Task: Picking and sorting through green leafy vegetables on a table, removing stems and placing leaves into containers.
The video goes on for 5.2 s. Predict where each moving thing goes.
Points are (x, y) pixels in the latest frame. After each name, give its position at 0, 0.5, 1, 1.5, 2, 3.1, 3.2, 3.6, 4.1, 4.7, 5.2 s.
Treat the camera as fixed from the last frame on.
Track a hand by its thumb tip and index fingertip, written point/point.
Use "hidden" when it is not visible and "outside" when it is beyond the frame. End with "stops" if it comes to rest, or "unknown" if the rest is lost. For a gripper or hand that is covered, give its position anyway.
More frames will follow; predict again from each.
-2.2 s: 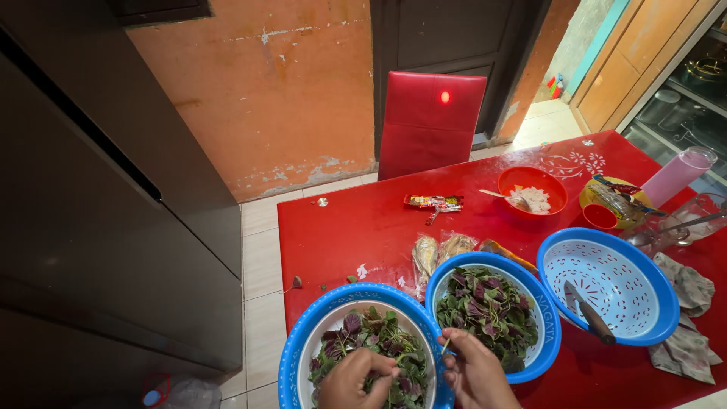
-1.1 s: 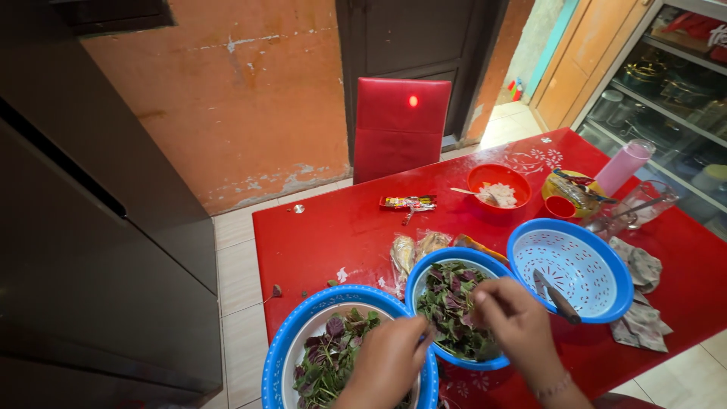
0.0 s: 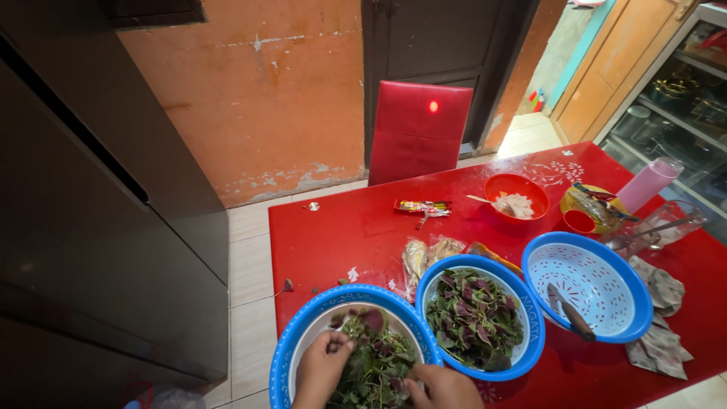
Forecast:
green and purple amaranth sprig: (361, 332) (364, 333) (383, 340) (335, 311) (364, 331) (381, 339) (383, 348) (395, 377) (383, 381) (398, 380) (399, 388)
left hand: (351, 348)/(343, 349) (369, 344)/(369, 337) (380, 354)/(374, 341) (344, 328)/(342, 326) (356, 338)/(359, 339) (373, 367)/(368, 360) (377, 374)/(374, 370) (390, 386)/(388, 383) (386, 377)/(386, 366) (392, 381)/(388, 370) (398, 396)/(397, 390)
right hand: (410, 385)/(409, 379) (402, 364)/(396, 356) (388, 379)/(390, 349) (386, 387)/(388, 380) (391, 366)/(386, 344) (404, 377)/(396, 360) (402, 374)/(393, 355) (403, 375)/(402, 370) (463, 323)/(462, 302) (403, 377)/(400, 371) (477, 326)/(471, 330)

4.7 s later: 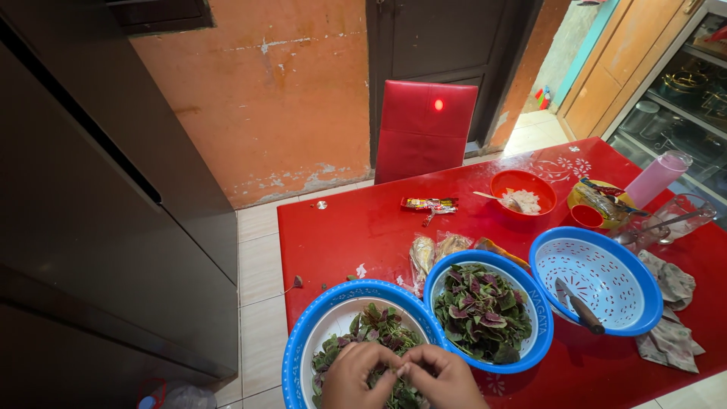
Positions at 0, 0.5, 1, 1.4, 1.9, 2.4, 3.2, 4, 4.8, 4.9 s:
green and purple amaranth sprig: (401, 370) (402, 376) (408, 367) (416, 385) hidden hidden hidden hidden hidden hidden
green leafy amaranth sprig: hidden hidden hidden hidden hidden hidden hidden (405, 369) (386, 361) (393, 355)
left hand: (395, 371)/(391, 360) (402, 384)/(400, 378) (401, 374)/(396, 365) (397, 391)/(396, 381) (378, 311)/(372, 293) (347, 371)/(340, 348) (365, 344)/(353, 308) (381, 390)/(380, 382) (363, 382)/(358, 378) (351, 379)/(345, 379)
right hand: (406, 368)/(403, 363) (478, 317)/(472, 321) (416, 370)/(418, 364) (436, 391)/(436, 389) (434, 406)/(437, 408) (412, 377)/(411, 367) (435, 363)/(429, 354) (432, 330)/(423, 333) (409, 362)/(398, 347) (416, 357)/(406, 341)

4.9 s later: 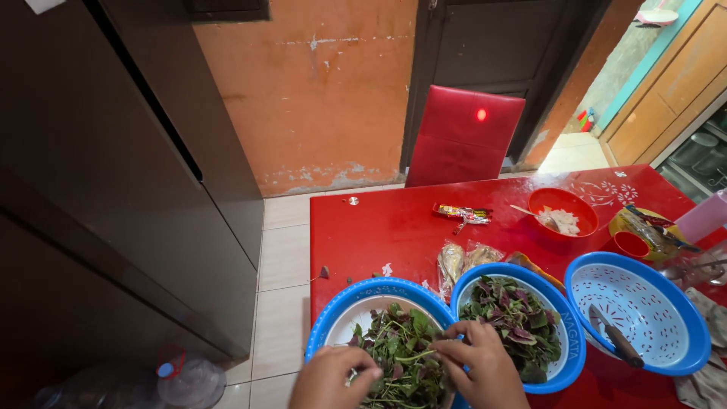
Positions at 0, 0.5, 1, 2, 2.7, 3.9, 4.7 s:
green leafy amaranth sprig: (418, 356) (425, 345) (419, 351) (414, 369) (435, 384) (506, 316) hidden
left hand: (377, 372)/(370, 372) (389, 357)/(388, 340) (424, 358)/(420, 339) (412, 353)/(412, 348) (419, 380)/(415, 381) (397, 402)/(399, 395) (405, 401)/(403, 404)
right hand: (441, 361)/(433, 343) (446, 351)/(439, 335) (428, 360)/(422, 349) (429, 371)/(428, 364) (434, 378)/(431, 365) (513, 317)/(512, 299) (467, 342)/(458, 328)

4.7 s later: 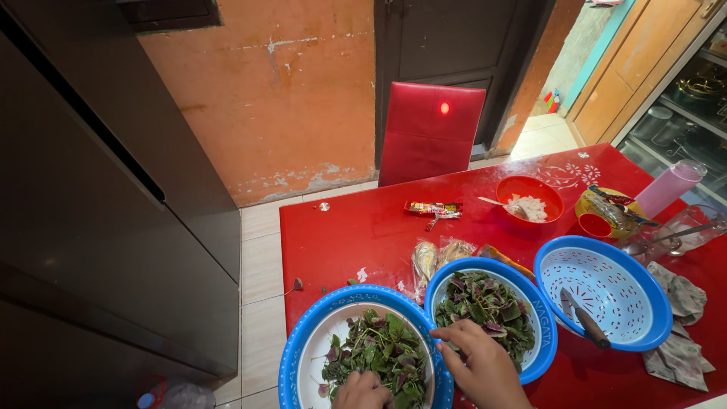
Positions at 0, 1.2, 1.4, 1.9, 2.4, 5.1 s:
small amaranth sprig: hidden (408, 373) (387, 380) (391, 371) (376, 360) hidden
left hand: (389, 408)/outside (399, 388)/(396, 386) (389, 367)/(387, 364) (391, 366)/(388, 361) (360, 345)/(358, 343) (383, 353)/(370, 332)
right hand: (440, 347)/(432, 332) (427, 353)/(426, 351) (485, 312)/(480, 309) (400, 373)/(389, 372) (420, 390)/(411, 359) outside/(408, 391)

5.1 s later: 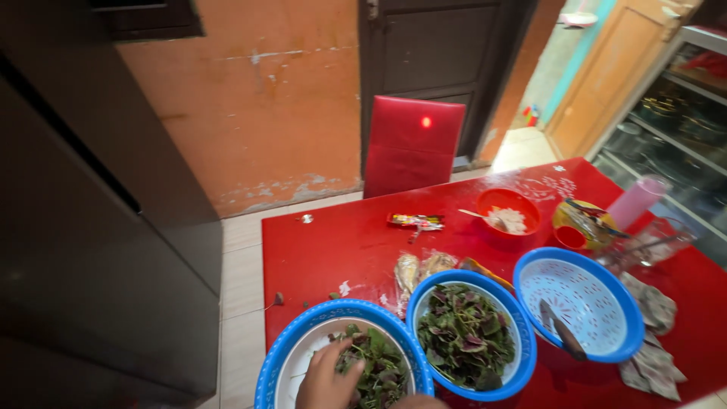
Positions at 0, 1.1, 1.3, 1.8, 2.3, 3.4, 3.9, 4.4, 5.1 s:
leafy amaranth sprig: hidden hidden (381, 391) (390, 380) (381, 394) (396, 390) hidden hidden hidden
left hand: (362, 364)/(350, 343) (370, 405)/(373, 393) (356, 394)/(355, 386) (383, 401)/(381, 380) (365, 401)/(359, 399) outside outside (432, 373)/(421, 367) (359, 352)/(353, 347)
right hand: outside/(389, 402) (449, 351)/(444, 315) (415, 388)/(398, 368) (402, 371)/(395, 364) (398, 365)/(400, 354) (412, 371)/(402, 356) outside/(402, 402) (463, 335)/(465, 323) (462, 360)/(459, 354)

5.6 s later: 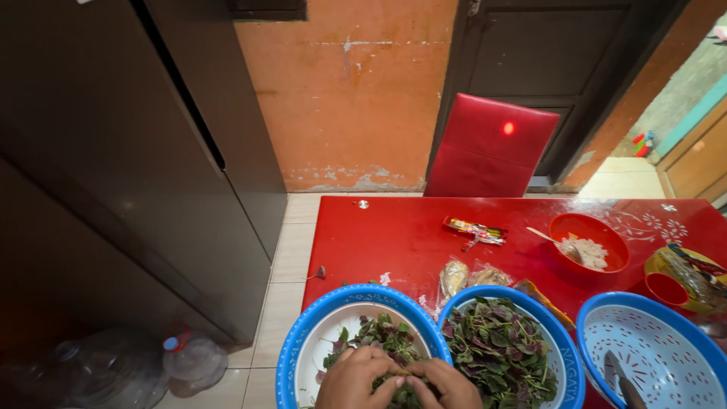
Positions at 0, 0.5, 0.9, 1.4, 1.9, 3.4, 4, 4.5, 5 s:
dark-leaved amaranth sprig: (402, 384) (423, 375) (409, 395) (412, 394) (407, 385) hidden hidden hidden hidden
long-stemmed amaranth sprig: hidden hidden hidden hidden hidden hidden (400, 401) (394, 376) (399, 405)
left hand: (396, 381)/(395, 371) (373, 375)/(376, 368) (404, 391)/(400, 387) (402, 398)/(397, 393) (392, 363)/(388, 360) outside (395, 390)/(394, 389) (375, 382)/(369, 376) (385, 404)/(386, 393)
right hand: (412, 383)/(411, 363) (430, 385)/(429, 372) (418, 398)/(417, 380) (422, 387)/(422, 385) (445, 376)/(437, 365) (475, 363)/(483, 342) (413, 399)/(416, 393) outside/(406, 389) (405, 397)/(403, 388)

